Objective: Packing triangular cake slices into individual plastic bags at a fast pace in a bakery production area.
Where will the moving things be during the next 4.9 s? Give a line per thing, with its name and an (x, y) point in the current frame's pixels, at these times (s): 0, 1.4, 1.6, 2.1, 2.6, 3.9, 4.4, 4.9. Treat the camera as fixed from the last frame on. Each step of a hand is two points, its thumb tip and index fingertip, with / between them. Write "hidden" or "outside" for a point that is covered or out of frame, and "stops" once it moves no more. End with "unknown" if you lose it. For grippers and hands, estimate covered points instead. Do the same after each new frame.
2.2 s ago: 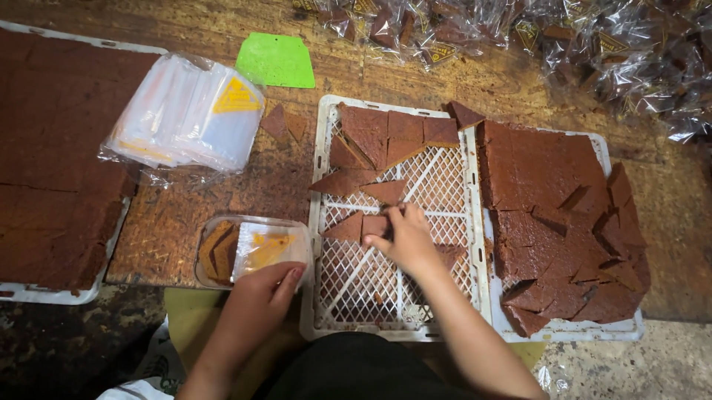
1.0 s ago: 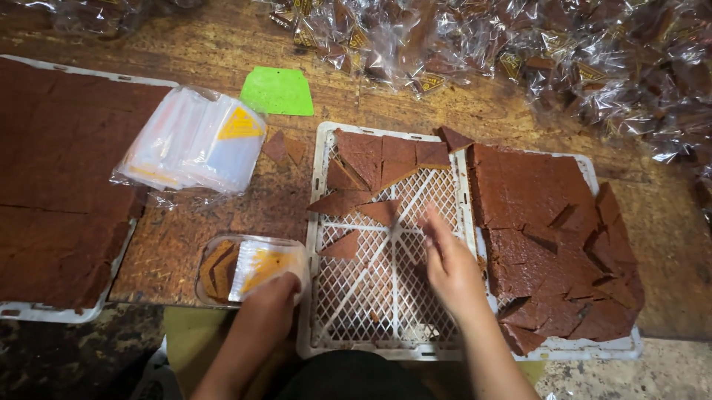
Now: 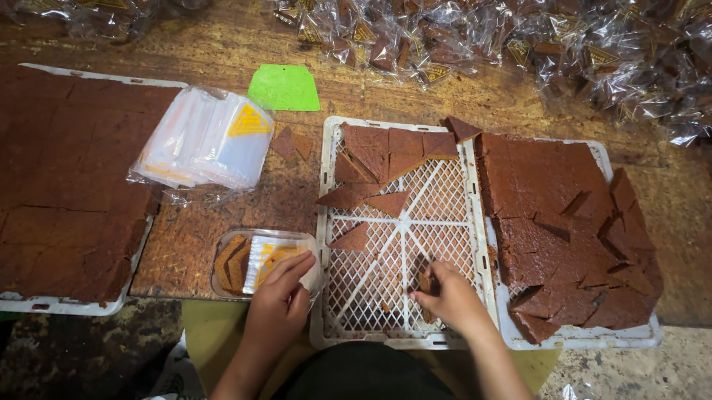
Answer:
triangular brown cake slice: (428, 291) (371, 292) (369, 295) (386, 304) (381, 307) (377, 310) (375, 311) hidden
clear plastic bag with yellow label: (283, 262) (370, 282) (372, 285) (391, 309) (383, 305) (379, 308) (376, 309) hidden
left hand: (297, 287)/(315, 260) (378, 342)/(399, 305) (379, 347)/(403, 314) (362, 339)/(388, 321) (360, 341)/(386, 323) (379, 356)/(398, 346) (379, 356)/(399, 347) (373, 348)/(393, 334)
right hand: (412, 299)/(422, 284) (390, 316)/(380, 280) (387, 316)/(372, 283) (393, 298)/(377, 289) (377, 321)/(371, 292) (367, 318)/(364, 289) (383, 321)/(367, 286) (464, 222)/(495, 185)

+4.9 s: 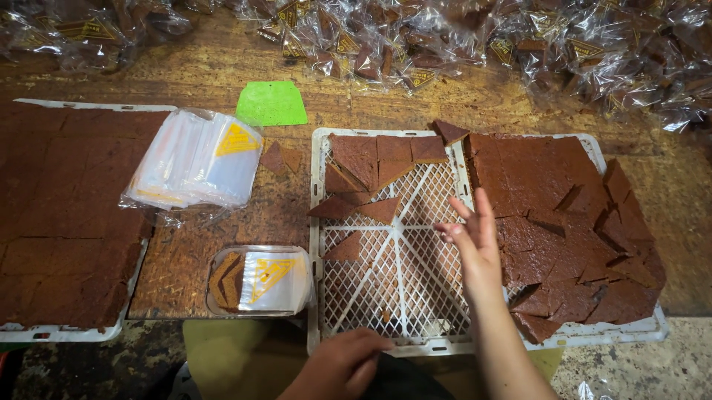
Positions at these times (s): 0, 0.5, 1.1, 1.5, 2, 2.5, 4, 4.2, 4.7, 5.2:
triangular brown cake slice: (380, 210) (380, 210) (373, 211) (373, 271) (388, 303) (388, 303) (396, 279) (337, 296) (353, 287) (385, 295)
triangular brown cake slice: (392, 171) (392, 171) (390, 171) (386, 236) (391, 276) (401, 265) hidden hidden hidden hidden
clear plastic bag with yellow label: hidden hidden hidden hidden hidden hidden (275, 271) (318, 267) (330, 263) (387, 300)
left hand: (369, 360)/(389, 345) (287, 292)/(296, 280) (288, 292)/(297, 284) (291, 291)/(298, 283) (300, 296)/(295, 298) (298, 305)/(302, 289) (292, 299)/(308, 268) (337, 308)/(344, 270) (348, 301)/(355, 284) (362, 329)/(372, 312)
right hand: (451, 228)/(479, 188) (400, 189)/(398, 164) (364, 190)/(373, 162) (368, 242)/(367, 228) (407, 286)/(411, 284) (414, 279)/(412, 270) (406, 291)/(396, 275) (377, 319)/(346, 301) (369, 312)/(362, 291) (402, 289)/(378, 252)

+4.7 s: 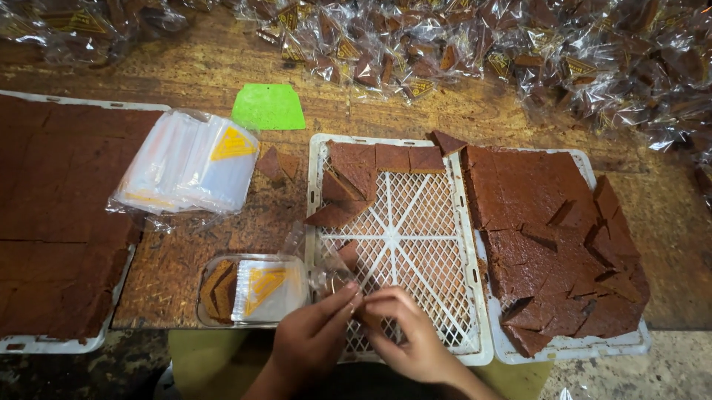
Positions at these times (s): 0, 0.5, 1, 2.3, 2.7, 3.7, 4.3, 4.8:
triangular brown cake slice: (354, 302) (385, 309) hidden hidden hidden hidden hidden hidden
triangular brown cake slice: (346, 256) (346, 256) (335, 258) (371, 308) (373, 316) (379, 316) (392, 351) (383, 351)
clear plastic bag with yellow label: (332, 278) (387, 316) hidden hidden hidden hidden hidden hidden
clear plastic bag with yellow label: (268, 290) (268, 290) (270, 284) (367, 306) (375, 311) (387, 324) (401, 348) (397, 344)
left hand: (349, 317)/(358, 301) (362, 345)/(373, 328) (298, 307)/(300, 301) (382, 357)/(405, 321) (380, 365)/(406, 330) (372, 330)/(373, 317) (385, 344)/(380, 329) (368, 318)/(360, 341)
right hand: (370, 329)/(365, 308) (402, 304)/(379, 266) (353, 278)/(326, 254) (393, 318)/(383, 282) (399, 329)/(373, 300) (393, 307)/(388, 307) (400, 318)/(404, 325) (422, 292)/(429, 306)

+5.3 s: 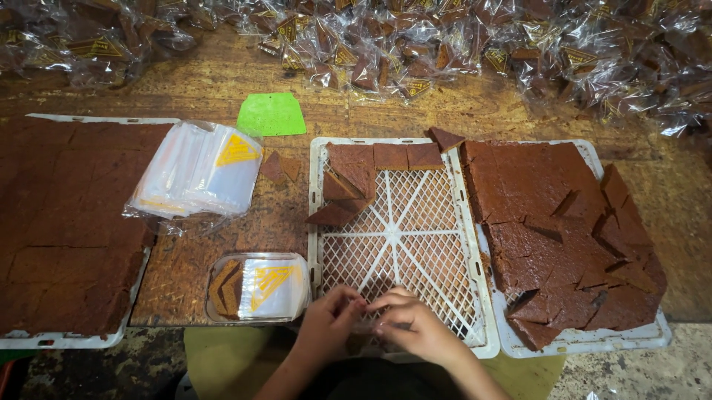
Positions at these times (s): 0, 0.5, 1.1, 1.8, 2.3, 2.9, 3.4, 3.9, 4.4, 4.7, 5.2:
triangular brown cake slice: (367, 337) (363, 331) (381, 330) (384, 339) (388, 341) (394, 344) (393, 350) hidden hidden hidden hidden
clear plastic bag with yellow label: (368, 330) (371, 326) (385, 326) (384, 337) (387, 326) (392, 341) (390, 346) (383, 346) (385, 353) (385, 353) (392, 351)
left hand: (362, 305)/(362, 310) (347, 294)/(347, 289) (395, 338)/(387, 299) (384, 353)/(392, 334) (392, 339)/(394, 340) (379, 327)/(392, 331) (375, 323)/(388, 326) (377, 323)/(387, 320) (384, 326)/(386, 323) (383, 334)/(392, 321) (386, 336)/(393, 326)
right hand: (374, 332)/(373, 333) (399, 307)/(414, 324) (396, 313)/(406, 314) (381, 342)/(373, 331) (414, 310)/(409, 305) (388, 368)/(370, 325) (389, 376)/(396, 372) (383, 365)/(384, 367) (388, 369)/(390, 370) (393, 362)/(402, 371) (389, 362)/(404, 371)

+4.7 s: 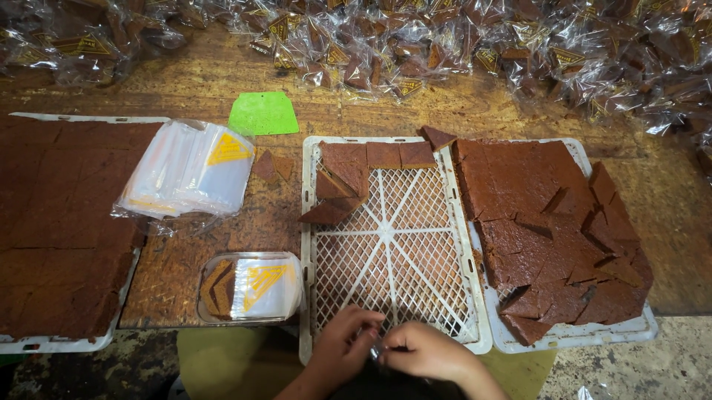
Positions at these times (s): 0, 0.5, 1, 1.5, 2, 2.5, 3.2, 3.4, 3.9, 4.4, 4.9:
triangular brown cake slice: (323, 213) (323, 213) (323, 213) (323, 213) (323, 213) (323, 213) (323, 213) (316, 214) (335, 265) (353, 295) (353, 295)
triangular brown cake slice: hidden hidden hidden hidden hidden hidden hidden hidden (345, 217) (376, 240) (421, 264)
triangular brown cake slice: hidden hidden hidden hidden hidden hidden hidden hidden (339, 185) (373, 206) (388, 232)
triangular brown cake slice: hidden hidden hidden hidden hidden hidden hidden hidden hidden (376, 277) (381, 250)
clear plastic bag with yellow label: (376, 351) (383, 349) (398, 359) hidden hidden hidden hidden hidden hidden hidden hidden
left hand: (374, 332)/(383, 319) (377, 333)/(384, 324) (347, 319)/(355, 310) (285, 290)/(293, 280) (288, 287)/(293, 278) (289, 304)/(285, 292) (282, 297)/(285, 307) stops
right hand: (384, 360)/(393, 368) (380, 360)/(395, 368) (397, 344)/(385, 354) (419, 277)/(411, 251) (368, 323)/(351, 306) (369, 291)/(354, 273) (310, 193)/(319, 143) (317, 198)/(322, 164) (339, 245)/(341, 201) (369, 261)/(375, 220) (437, 244)/(397, 240)

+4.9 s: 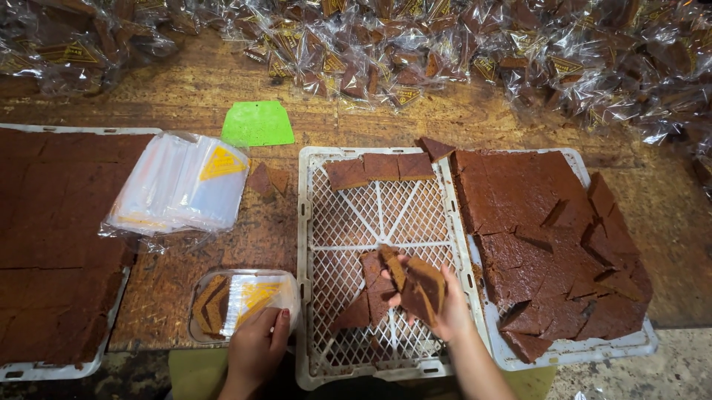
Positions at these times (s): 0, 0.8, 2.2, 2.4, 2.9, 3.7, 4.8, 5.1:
triangular brown cake slice: (424, 287) (416, 283) (432, 278) (397, 299) (364, 321) (396, 302) hidden hidden
triangular brown cake slice: (393, 267) (421, 271) (421, 271) (421, 271) (421, 271) (421, 271) (414, 262) (372, 317)
clear plastic bag with yellow label: (260, 300) (262, 300) (265, 299) (266, 301) (352, 322) (395, 312) hidden hidden
clear plastic bag with yellow label: hidden hidden hidden hidden (262, 307) (262, 307) (267, 303) (286, 305)
left hand: (284, 316)/(282, 324) (283, 314)/(279, 328) (269, 317)/(273, 293) (291, 331)/(299, 290) (337, 343)/(352, 301) (314, 330)/(319, 308) (290, 340)/(293, 287) (314, 339)/(325, 288)
right hand: (440, 267)/(398, 260) (433, 284)/(431, 270) (440, 295)/(440, 280) (408, 318)/(403, 303) (375, 348)/(365, 329) (420, 320)/(395, 303) (404, 274)/(405, 254) (366, 327)/(366, 300)

